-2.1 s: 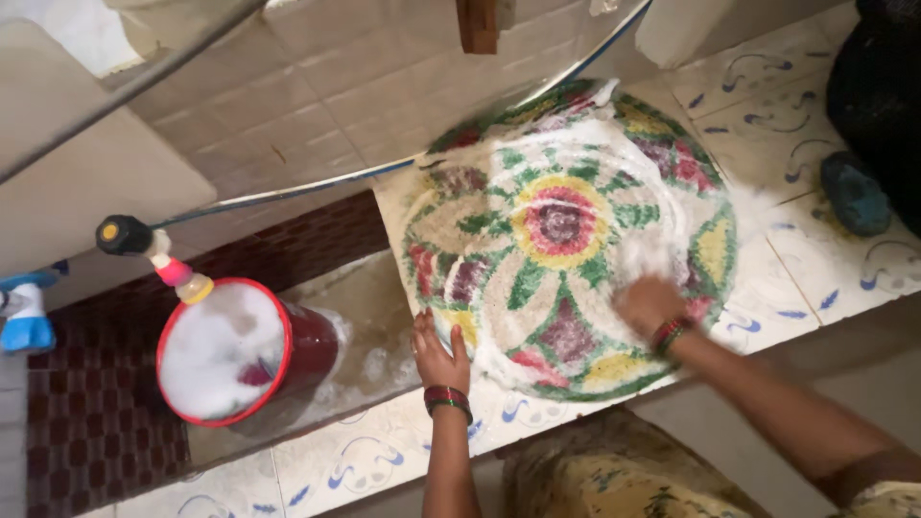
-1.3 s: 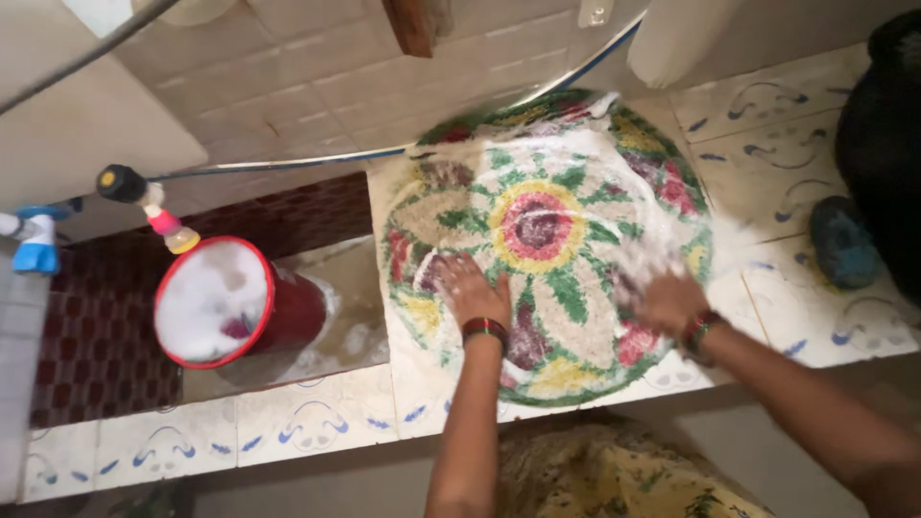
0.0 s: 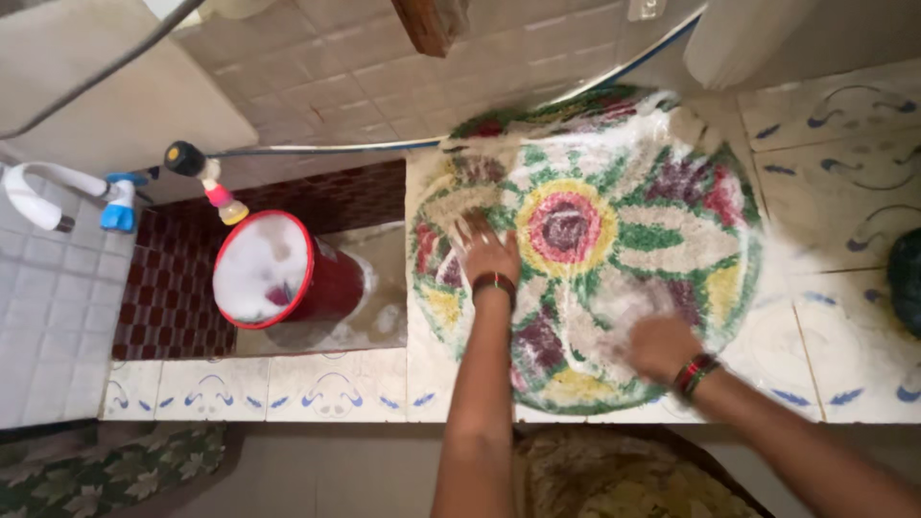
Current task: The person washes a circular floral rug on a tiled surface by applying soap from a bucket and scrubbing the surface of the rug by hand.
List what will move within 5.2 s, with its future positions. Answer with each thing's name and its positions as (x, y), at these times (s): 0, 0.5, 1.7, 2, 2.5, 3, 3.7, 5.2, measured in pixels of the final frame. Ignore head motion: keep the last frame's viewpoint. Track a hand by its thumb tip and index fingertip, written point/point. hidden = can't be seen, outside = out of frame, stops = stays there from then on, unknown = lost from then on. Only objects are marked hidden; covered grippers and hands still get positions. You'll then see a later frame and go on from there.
oval blue scrub brush: (908, 283) hidden hidden hidden hidden hidden hidden (636, 278)
left hand: (515, 240)/(478, 217) (518, 288)/(489, 257) (540, 238)/(516, 221) (551, 313)/(535, 276) (508, 247)/(481, 221) (481, 315)/(462, 290) (590, 298)/(577, 253) (475, 318)/(454, 294)
right hand: (603, 327)/(616, 298) (518, 233)/(525, 236) (663, 252)/(687, 219) (547, 193)/(582, 177) (660, 306)/(648, 282) (477, 281)/(487, 265) (603, 164)/(639, 170) (624, 325)/(619, 290)

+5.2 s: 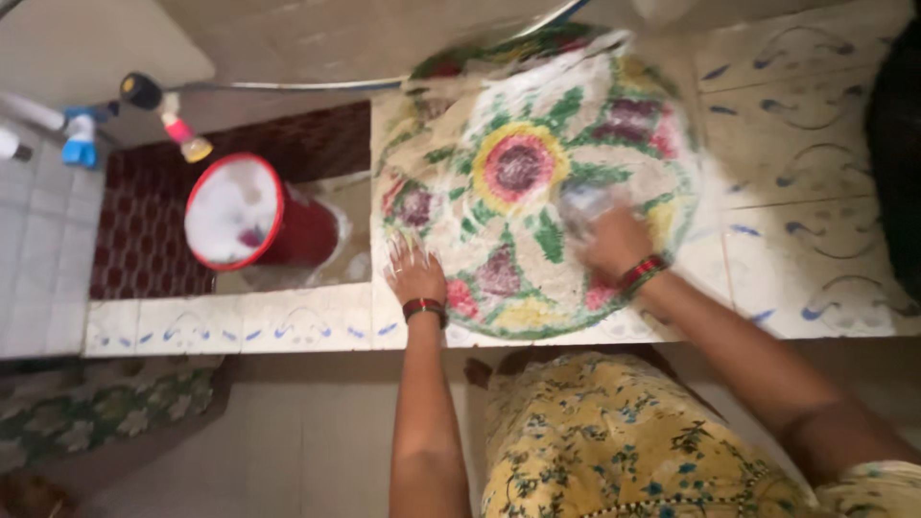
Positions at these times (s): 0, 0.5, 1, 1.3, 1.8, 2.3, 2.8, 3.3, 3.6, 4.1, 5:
oval blue scrub brush: (587, 210) (654, 160) (646, 134) (466, 250) (435, 260) (430, 208) (536, 120) (592, 102) (353, 189) (402, 121) (425, 112)
left hand: (436, 258)/(415, 236) (423, 261)/(397, 235) (418, 258)/(395, 234) (402, 260)/(396, 236) (391, 260)/(386, 240) (366, 257)/(367, 239) (367, 249)/(366, 228) (374, 226)/(358, 209) (350, 221)/(341, 201) (362, 224)/(340, 201) (365, 225)/(344, 205)
right hand: (576, 257)/(572, 223) (605, 203)/(628, 199) (588, 175)/(610, 163) (488, 268)/(473, 249) (459, 275)/(443, 251) (431, 225)/(420, 194) (514, 149)/(533, 129) (531, 120)/(561, 101) (364, 207)/(359, 172) (380, 160)/(393, 127) (399, 133)/(426, 115)

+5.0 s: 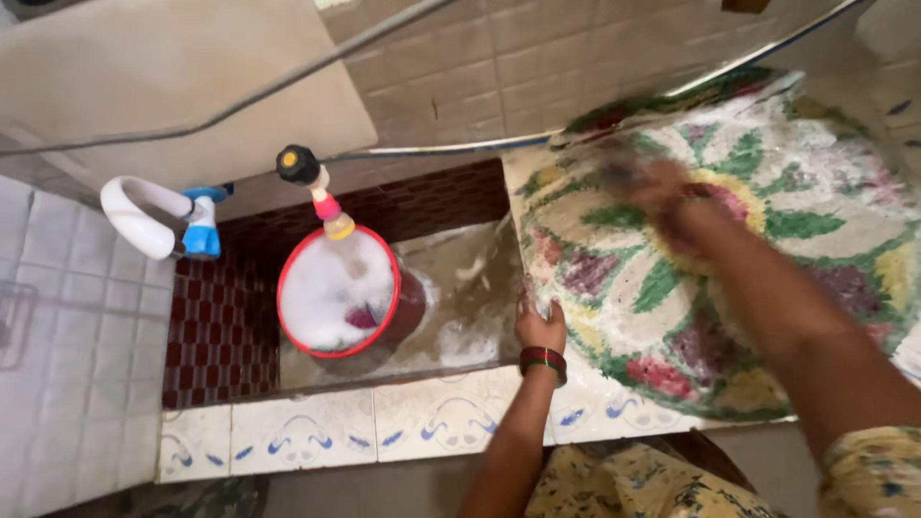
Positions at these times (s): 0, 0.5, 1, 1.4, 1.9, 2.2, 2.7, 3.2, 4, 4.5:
round floral rug: (709, 219) (709, 219) (709, 219) (709, 219) (709, 219) (709, 219) (709, 219) (709, 219) (735, 203) (696, 239)
oval blue scrub brush: (627, 170) (558, 243) (594, 275) (846, 218) (891, 254) (739, 348) (881, 306) outside outside outside
left hand: (555, 296)/(525, 276) (533, 294)/(507, 279) (530, 293)/(521, 275) (537, 295)/(527, 275) (556, 294)/(539, 275) (598, 301)/(570, 275) (692, 343)/(657, 311) (869, 385)/(829, 324) outside (703, 383)/(695, 372)
right hand: (602, 194)/(616, 172) (567, 267)/(555, 226) (601, 300)/(601, 269) (767, 246)/(783, 213) (823, 279)/(825, 241) (713, 381)/(693, 335) (822, 339)/(808, 297) outside (911, 256)/(891, 218) (864, 275)/(859, 227)

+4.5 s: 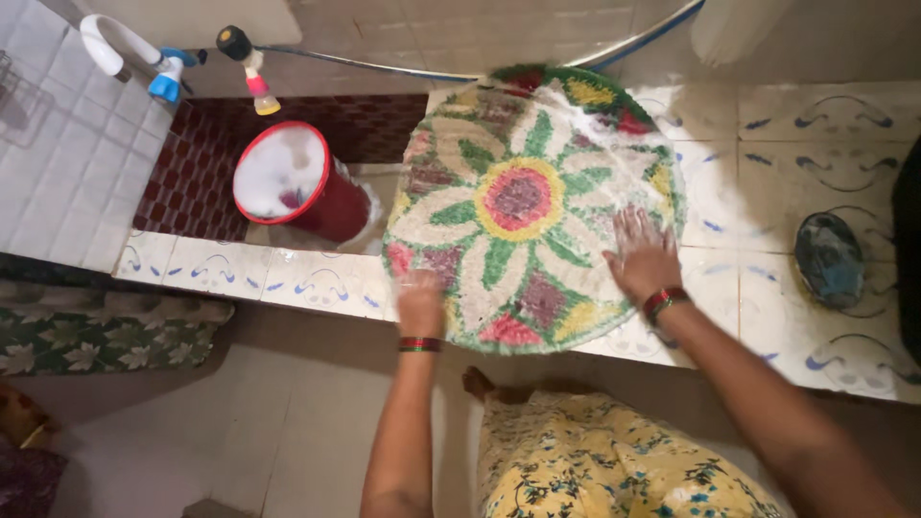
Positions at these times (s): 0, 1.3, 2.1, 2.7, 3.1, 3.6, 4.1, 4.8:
round floral rug: (520, 200) (524, 193) (550, 211) (525, 213) (536, 220) stops
oval blue scrub brush: (829, 260) (829, 260) (829, 260) (829, 260) (829, 260) (829, 260) (828, 259) (639, 215)
left hand: (437, 289)/(437, 280) (475, 310)/(492, 292) (481, 132)/(486, 128) (557, 228)/(550, 196) (559, 211)/(551, 181) (538, 191)/(524, 166) (497, 202)/(488, 188) (435, 188)/(431, 158)
right hand: (604, 253)/(616, 213) (611, 123)/(636, 105) (642, 264)/(666, 250) (593, 178)/(614, 140) (618, 231)/(634, 196) (572, 166)/(596, 152) (779, 270)/(837, 250) (622, 234)/(650, 228)

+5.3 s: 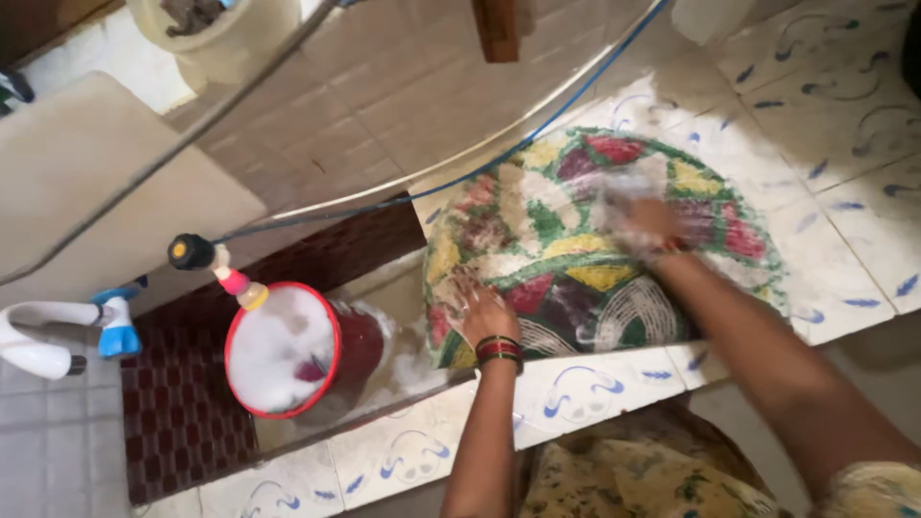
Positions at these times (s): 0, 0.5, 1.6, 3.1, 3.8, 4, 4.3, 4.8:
oval blue scrub brush: (625, 201) (466, 237) (645, 178) (552, 177) (587, 159) (443, 246) (668, 167) (483, 237)
left hand: (494, 293)/(467, 270) (488, 291)/(460, 269) (491, 288)/(458, 274) (491, 286)/(459, 273) (493, 285)/(462, 272) (497, 286)/(464, 271) (496, 286)/(460, 271) (475, 285)/(442, 283)
right hand: (596, 225)/(599, 208) (487, 248)/(495, 231) (619, 191)/(641, 172) (550, 188)/(567, 166) (574, 185)/(600, 161) (464, 263)/(468, 233) (635, 171)/(658, 150) (505, 252)/(503, 236)

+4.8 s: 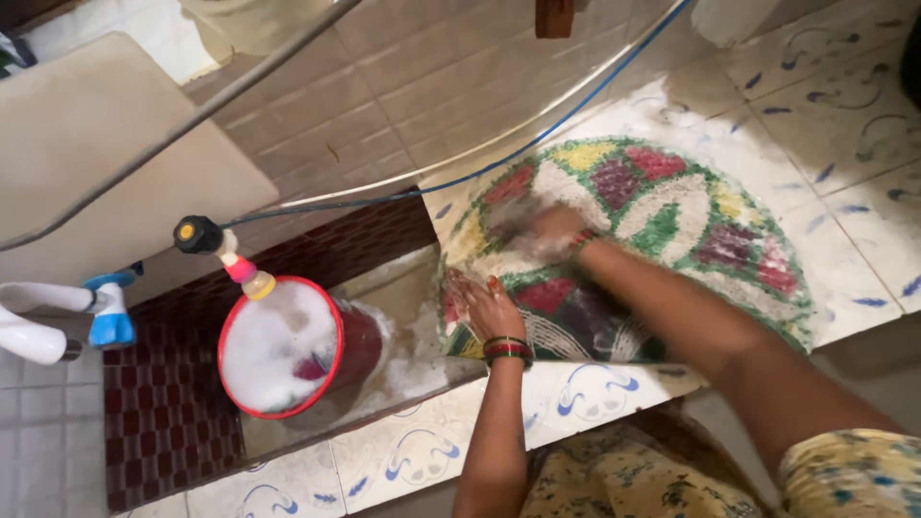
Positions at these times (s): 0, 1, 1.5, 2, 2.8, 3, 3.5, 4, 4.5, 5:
round floral rug: (622, 259) (622, 259) (622, 259) (622, 259) (622, 259) (622, 259) (622, 259) (622, 259) (591, 227) (578, 177)
oval blue scrub brush: (518, 220) (533, 219) (682, 170) (671, 141) (866, 148) (866, 148) (866, 148) (866, 148) (866, 148) hidden
left hand: (494, 275)/(458, 273) (490, 287)/(453, 273) (482, 293)/(445, 281) (486, 290)/(452, 276) (558, 261)/(534, 238) (560, 259)/(529, 239) (578, 260)/(539, 245) (611, 328)/(551, 295) (570, 313)/(563, 291) (524, 236)/(501, 207)
right hand: (525, 242)/(521, 227) (534, 248)/(545, 230) (634, 192)/(638, 174) (634, 157)/(651, 136) (752, 287)/(745, 247) (738, 221)/(724, 184) (597, 176)/(601, 146) (678, 79)/(692, 66) (664, 145)/(651, 123) (635, 321)/(660, 278)

